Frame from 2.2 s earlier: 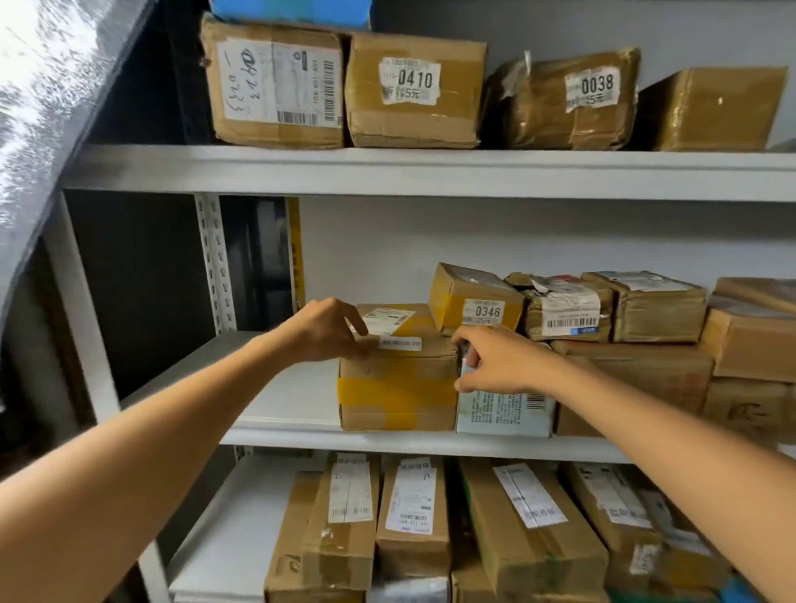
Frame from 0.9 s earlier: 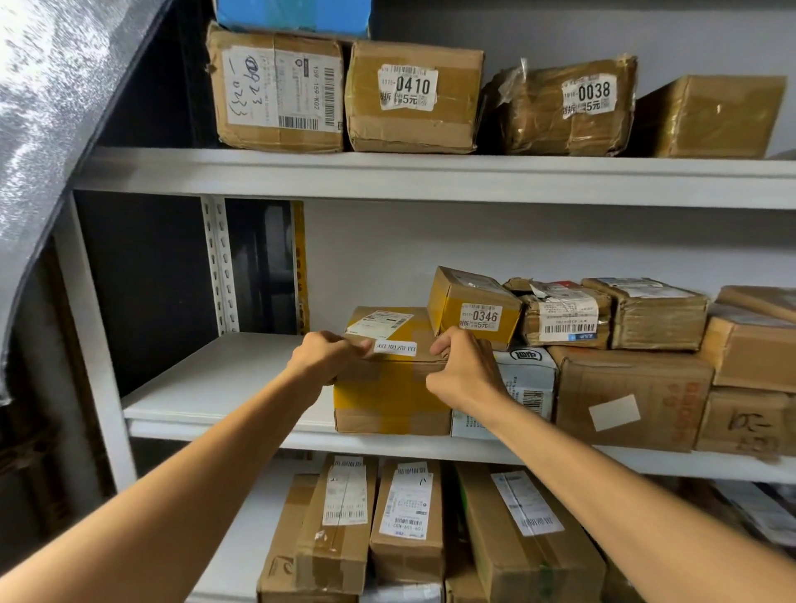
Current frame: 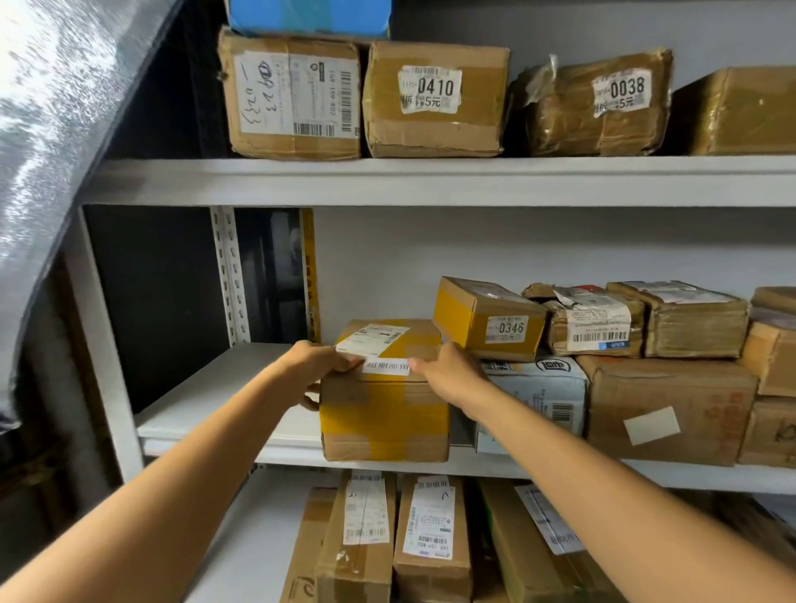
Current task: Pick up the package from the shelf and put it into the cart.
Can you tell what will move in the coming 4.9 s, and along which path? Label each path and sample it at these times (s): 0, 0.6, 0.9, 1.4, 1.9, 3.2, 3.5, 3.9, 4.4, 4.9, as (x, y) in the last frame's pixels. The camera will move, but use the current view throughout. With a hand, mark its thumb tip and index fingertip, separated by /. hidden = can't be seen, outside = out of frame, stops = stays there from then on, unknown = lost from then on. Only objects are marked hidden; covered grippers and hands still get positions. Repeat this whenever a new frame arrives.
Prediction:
large cardboard box with yellow tape cross: (384, 390) (384, 391) (383, 391) (380, 393) (364, 397) (336, 401) (400, 383) (433, 369) (762, 396) hidden
left hand: (360, 360)/(344, 366) (347, 382)/(344, 376) (349, 379)/(343, 377) (348, 367)/(339, 371) (328, 379)/(318, 379) (294, 442)/(277, 372) (360, 425)/(346, 354) (401, 427)/(368, 327) (781, 502)/(661, 342) unknown
right hand: (411, 353)/(434, 349) (405, 392)/(426, 356) (405, 388)/(432, 347) (399, 372)/(406, 352) (387, 380)/(392, 348) (387, 450)/(394, 356) (464, 451)/(466, 343) (503, 455)/(511, 341) outside unknown

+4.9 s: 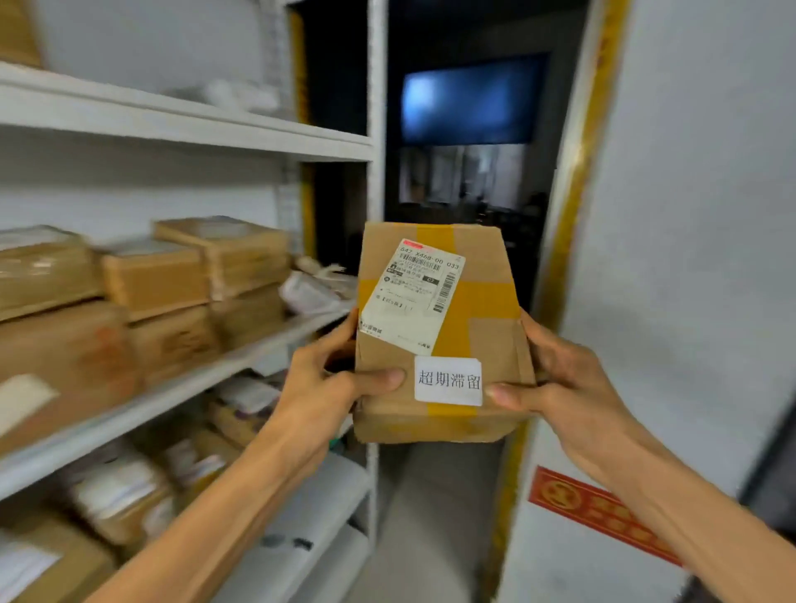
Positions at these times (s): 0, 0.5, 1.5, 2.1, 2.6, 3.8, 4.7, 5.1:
large cardboard box with yellow tape cross: (442, 332) outside outside outside outside outside hidden hidden
left hand: (401, 384)/(390, 311) (752, 415)/(741, 374) outside outside outside outside outside outside
right hand: (480, 397)/(488, 305) outside outside outside outside outside outside outside

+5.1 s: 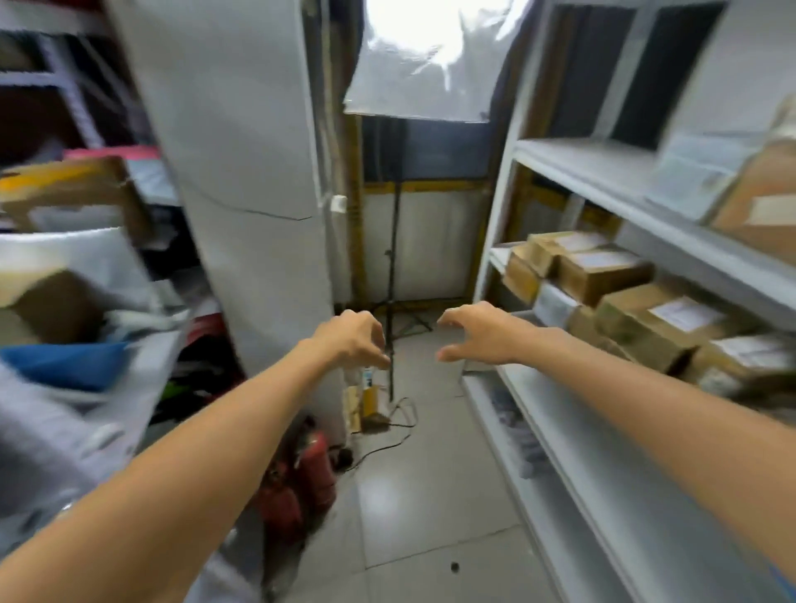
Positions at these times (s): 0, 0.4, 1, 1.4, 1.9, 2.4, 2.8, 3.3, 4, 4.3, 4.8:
small yellow-taped box labelled 0346: (373, 408) (373, 408) (373, 408) (373, 408) (373, 408) (373, 408) (375, 403) (377, 409) (428, 302) (450, 266) (495, 214)
left hand: (389, 364)/(382, 350) (503, 290)/(499, 277) (518, 239)/(522, 229) (456, 267)/(456, 262) (416, 324)/(410, 323) (395, 380)/(386, 379) (384, 400)/(371, 397) (375, 405)/(367, 393) (416, 298)/(418, 283) (434, 256)/(444, 238) (481, 190)/(493, 169)
right hand: (432, 353)/(435, 319) (545, 288)/(557, 263) (541, 227)/(562, 215) (470, 256)/(480, 247) (436, 314)/(441, 310) (408, 370)/(410, 367) (393, 399)/(397, 396) (389, 407)/(388, 401) (436, 289)/(444, 280) (458, 250)/(470, 246) (507, 209)/(522, 186)

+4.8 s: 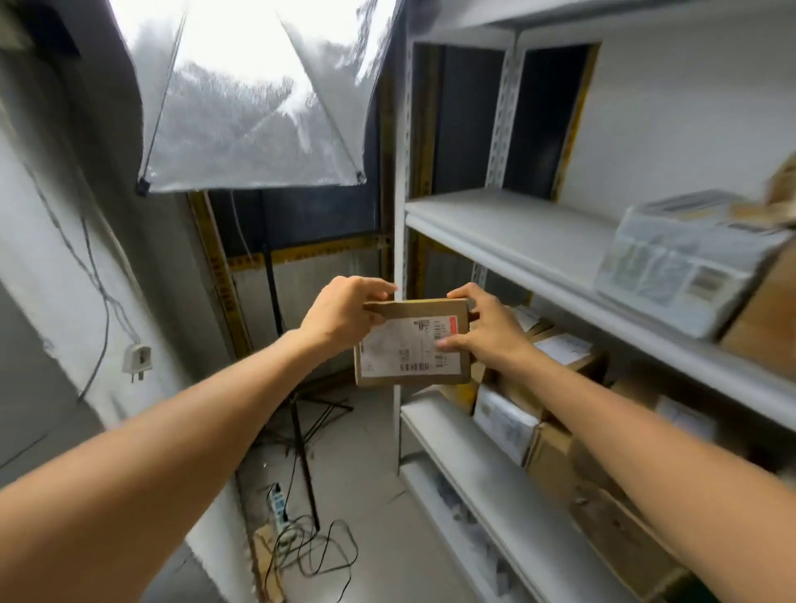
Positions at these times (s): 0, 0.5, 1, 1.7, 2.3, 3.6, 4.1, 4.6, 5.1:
small yellow-taped box labelled 0346: (412, 342) (538, 250) (594, 231) (632, 207) (600, 142) (505, 206) stops
crumpled torn parcel with barcode label: (769, 205) (769, 205) (769, 205) (769, 205) (769, 205) (769, 205) (769, 205) (769, 205) outside
left hand: (383, 316)/(395, 279) (515, 259)/(493, 251) (545, 261)/(539, 187) (639, 232)/(593, 126) (566, 107)/(572, 143) (494, 210)/(491, 208) (564, 185)/(575, 154) (763, 175)/(747, 156) outside/(781, 157)
right hand: (431, 344)/(445, 304) (578, 258)/(619, 260) (601, 274)/(655, 213) (706, 199)/(667, 213) (676, 134)/(654, 142) (503, 211)/(532, 194) (588, 177)/(598, 164) outside outside

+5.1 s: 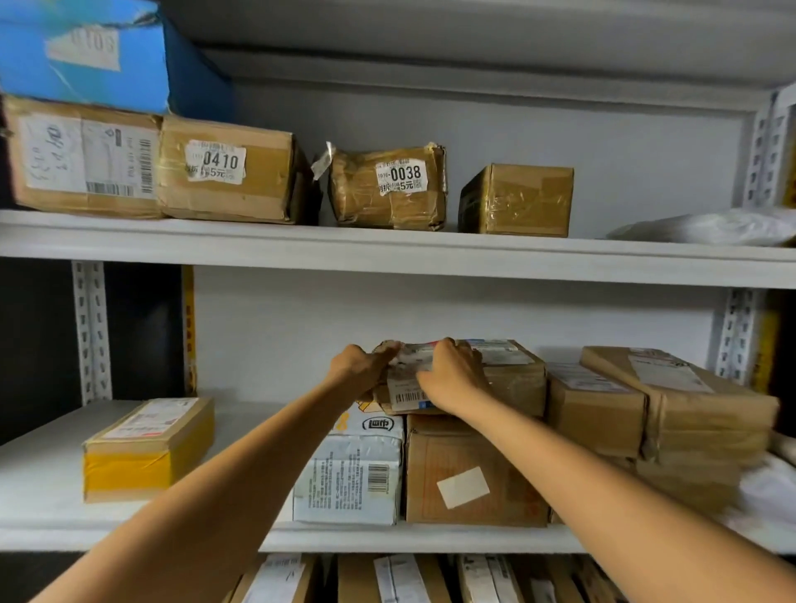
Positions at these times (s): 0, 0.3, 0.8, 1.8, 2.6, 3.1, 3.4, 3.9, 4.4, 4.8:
crumpled torn parcel with barcode label: (413, 378) (402, 386) (396, 359) (386, 361) (301, 353) (149, 370) (141, 401) (132, 406) stops
pale blue box with toast picture: (353, 466) (353, 466) (353, 466) (353, 466) (353, 466) (353, 466) (353, 466) (353, 466) (347, 452) (330, 462)
left hand: (399, 341)/(380, 371) (385, 392)/(366, 392) (376, 379)/(362, 364) (362, 399)/(319, 351) (277, 363)/(274, 346) (136, 388)/(134, 369) (126, 419)/(120, 398) (187, 403)/(173, 333) (339, 417)/(324, 434) (309, 476)/(303, 462)
right hand: (420, 370)/(432, 363) (415, 371)/(437, 355) (412, 407)/(435, 360) (423, 357)/(431, 343) (320, 386)/(336, 346) (167, 409)/(195, 365) (153, 443)/(184, 398) (220, 425)/(246, 383) (361, 448)/(388, 422) (345, 457)/(370, 427)

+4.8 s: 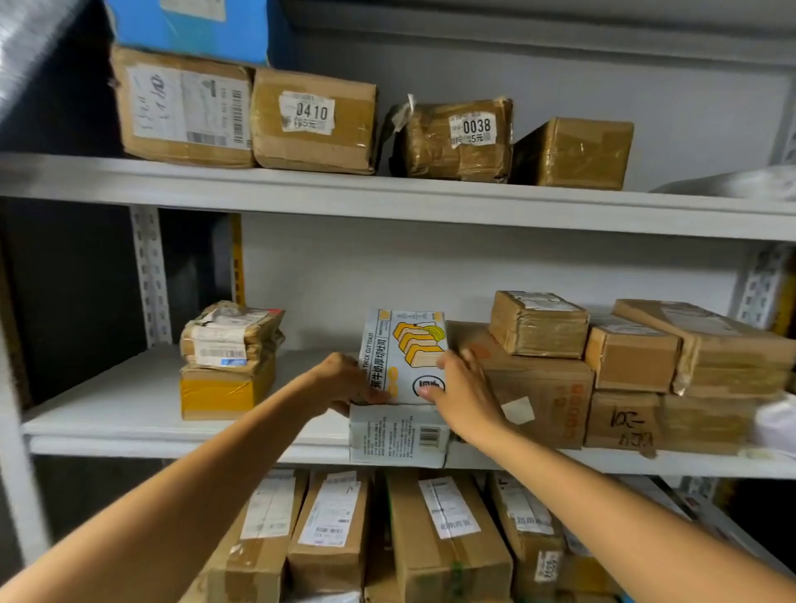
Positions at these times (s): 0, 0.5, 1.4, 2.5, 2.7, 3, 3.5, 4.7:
pale blue box with toast picture: (403, 387) (411, 425) (448, 426) (373, 399) (346, 381) (314, 383) (307, 379) (302, 365)
left hand: (386, 397)/(379, 387) (399, 471)/(375, 419) (460, 476)/(415, 413) (361, 421)/(358, 384) (329, 398)/(311, 353) (296, 387)/(270, 347) (287, 388)/(258, 346) (544, 334)/(513, 307)
right hand: (417, 382)/(435, 359) (436, 472)/(451, 409) (496, 406)/(498, 394) (399, 371)/(416, 361) (367, 369)/(386, 351) (332, 366)/(336, 351) (321, 361)/(336, 355) (606, 338)/(621, 324)

